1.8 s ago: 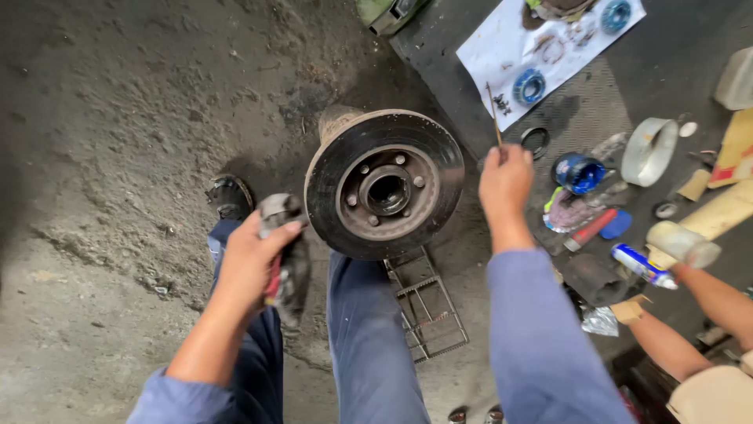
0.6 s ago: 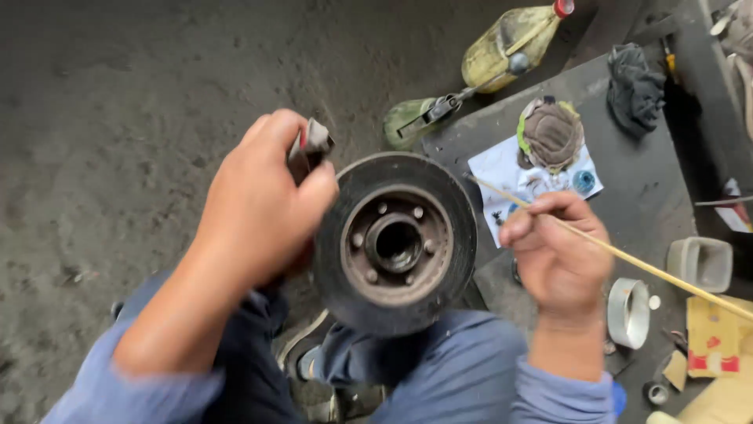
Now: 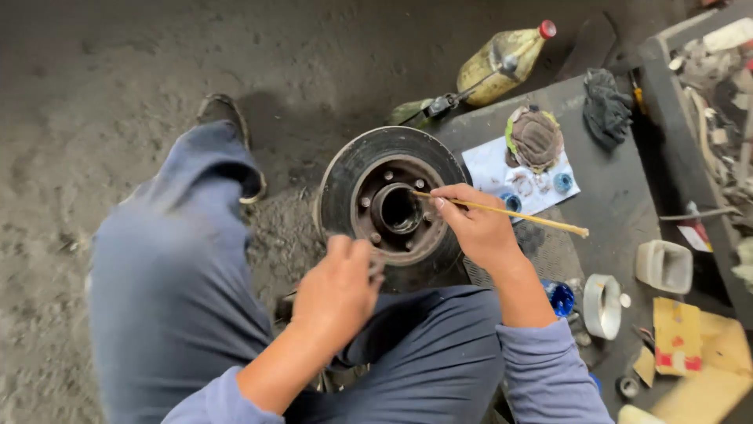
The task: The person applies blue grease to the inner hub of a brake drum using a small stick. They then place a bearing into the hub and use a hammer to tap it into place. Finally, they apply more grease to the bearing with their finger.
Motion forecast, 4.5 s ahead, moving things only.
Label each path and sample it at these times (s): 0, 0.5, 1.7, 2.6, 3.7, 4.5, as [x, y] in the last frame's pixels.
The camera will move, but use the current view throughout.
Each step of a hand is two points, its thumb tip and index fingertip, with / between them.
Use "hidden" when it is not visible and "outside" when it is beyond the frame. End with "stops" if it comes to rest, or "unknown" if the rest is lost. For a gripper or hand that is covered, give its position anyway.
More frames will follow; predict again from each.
thin wooden stick: [499, 211] [497, 231] [579, 252] [512, 267] [487, 255] [476, 209]
dirty grey and red rag: [373, 269] [336, 242] [330, 235] [304, 216] [309, 216] [316, 213]
left hand: [378, 279]/[360, 256] [350, 257]/[316, 204] [352, 251]/[318, 202] [330, 196]/[303, 154] [333, 197]/[309, 154] [342, 199]/[320, 157]
right hand: [438, 203]/[431, 193] [438, 212]/[430, 203] [532, 221]/[527, 215] [509, 238]/[507, 226] [492, 231]/[487, 229] [478, 207]/[475, 201]

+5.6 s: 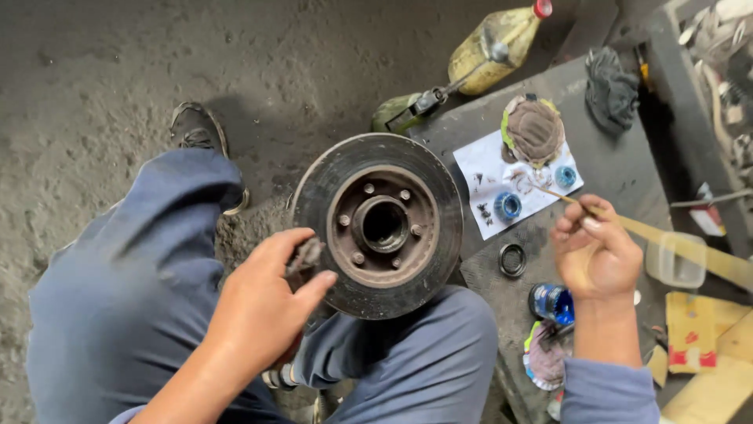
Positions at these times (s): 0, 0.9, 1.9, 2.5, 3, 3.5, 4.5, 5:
thin wooden stick: [612, 220] [502, 234] [481, 231] [450, 233] [471, 273] [473, 301] [518, 247] [477, 224]
dirty grey and red rag: [302, 265] [317, 271] [304, 262] [302, 259] [307, 258] [308, 259] [295, 258] [291, 255]
left hand: [330, 278]/[309, 234] [323, 293]/[307, 243] [318, 283]/[290, 221] [316, 280]/[290, 220] [321, 280]/[291, 219] [320, 281]/[292, 220] [317, 277]/[285, 219] [314, 270]/[281, 218]
right hand: [589, 226]/[587, 202] [438, 220]/[428, 216] [417, 212]/[405, 206] [393, 233]/[382, 234] [416, 260]/[402, 259] [420, 263]/[410, 257] [507, 210]/[506, 196] [473, 200]/[471, 189]

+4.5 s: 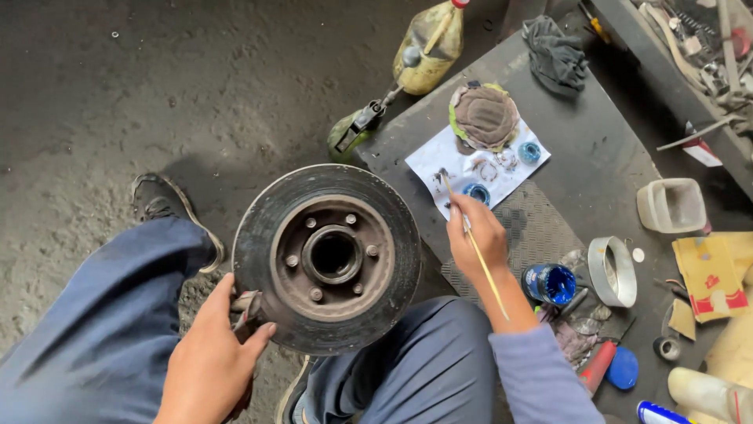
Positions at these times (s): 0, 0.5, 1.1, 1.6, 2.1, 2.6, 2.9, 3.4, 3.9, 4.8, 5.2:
thin wooden stick: [475, 247] [444, 227] [440, 236] [450, 228] [487, 307] [424, 261] [419, 231] [428, 264] [376, 261] [394, 213] [376, 232]
dirty grey and red rag: [246, 316] [241, 313] [237, 313] [240, 314] [257, 314] [262, 324] [260, 322] [261, 322] [259, 322] [257, 318] [250, 320]
left hand: [271, 330]/[229, 277] [266, 324]/[226, 278] [264, 325]/[222, 279] [266, 323]/[223, 278] [276, 332]/[230, 278] [275, 347]/[231, 281] [275, 346]/[230, 280] [277, 347]/[232, 279] [277, 343]/[231, 277] [274, 343]/[230, 276] [266, 342]/[226, 277]
right hand: [455, 212]/[452, 198] [434, 204]/[430, 194] [435, 217]/[428, 207] [445, 208]/[437, 196] [422, 279]/[414, 267] [363, 253]/[362, 247] [365, 241]/[366, 240] [366, 265]/[366, 265] [312, 265]/[313, 260] [334, 234]/[331, 233] [340, 252]/[336, 255]

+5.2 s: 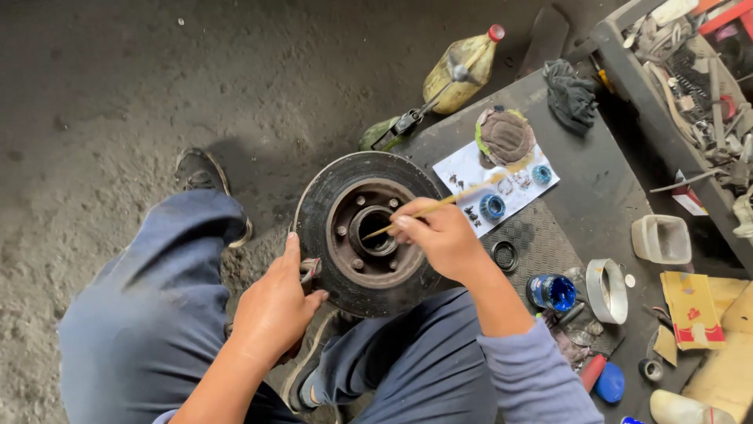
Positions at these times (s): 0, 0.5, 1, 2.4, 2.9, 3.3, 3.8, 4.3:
thin wooden stick: [433, 207] [537, 420] [576, 279] [478, 276] [519, 291] [488, 257] [453, 262] [445, 287]
dirty grey and red rag: [309, 273] [444, 360] [524, 250] [317, 218] [288, 211] [293, 236] [276, 227] [284, 229]
left hand: [323, 293]/[291, 234] [494, 314]/[487, 313] [570, 211]/[557, 200] [335, 175]/[328, 169] [297, 160]/[292, 151] [315, 211]/[309, 194] stops
right hand: [401, 220]/[394, 224] [498, 349]/[502, 344] [564, 256]/[558, 237] [481, 275]/[474, 263] [519, 294]/[517, 278] [469, 271]/[446, 246] [418, 267]/[410, 248] [421, 292]/[408, 263]

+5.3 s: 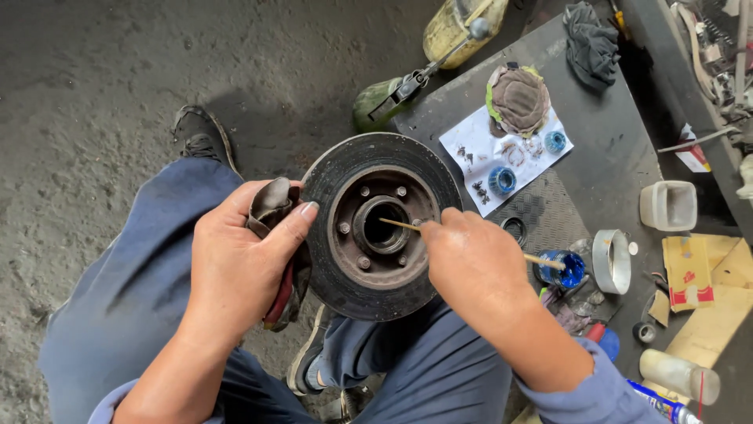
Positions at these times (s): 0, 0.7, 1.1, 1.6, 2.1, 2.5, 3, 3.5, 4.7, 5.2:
thin wooden stick: [471, 243] [444, 204] [464, 211] [531, 221] [482, 190] [469, 170] [437, 184] [436, 181] [579, 235] [472, 234]
dirty grey and red rag: [282, 250] [283, 253] [283, 254] [285, 250] [301, 234] [313, 236] [314, 240] [324, 235] [288, 241] [273, 240]
left hand: [309, 208]/[302, 192] [309, 211]/[303, 199] [308, 210]/[301, 200] [309, 204]/[298, 188] [322, 190]/[312, 174] [333, 190]/[324, 177] [335, 193]/[325, 180] [345, 189]/[335, 176] [310, 195]/[304, 192] [294, 193]/[283, 180]
right hand: [452, 250]/[443, 253] [409, 225]/[408, 231] [433, 230]/[428, 234] [537, 233]/[535, 221] [485, 204]/[484, 184] [471, 179]/[469, 159] [435, 194]/[437, 174] [433, 195]/[441, 176] [585, 252]/[557, 215] [436, 227]/[418, 228]

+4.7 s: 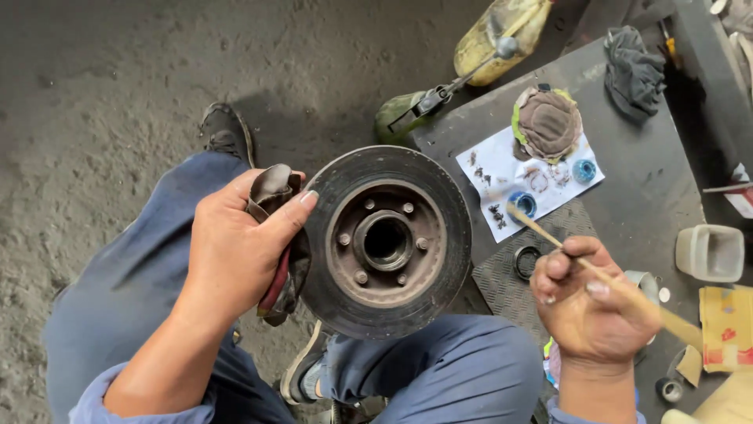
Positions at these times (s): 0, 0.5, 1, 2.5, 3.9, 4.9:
thin wooden stick: [594, 272] [477, 256] [428, 224] [535, 249] [456, 196] [455, 201]
dirty grey and red rag: [280, 241] [267, 239] [271, 239] [279, 239] [303, 242] [302, 242]
left hand: [308, 197]/[303, 193] [294, 194]/[285, 180] [299, 194]/[287, 180] [305, 193]/[296, 174] [328, 195]/[322, 183] [327, 195]/[321, 183]
right hand: [599, 291]/[571, 247] [439, 245]/[421, 243] [395, 220]/[389, 225] [521, 238]/[529, 220] [450, 207]/[454, 195] [450, 213]/[454, 201]

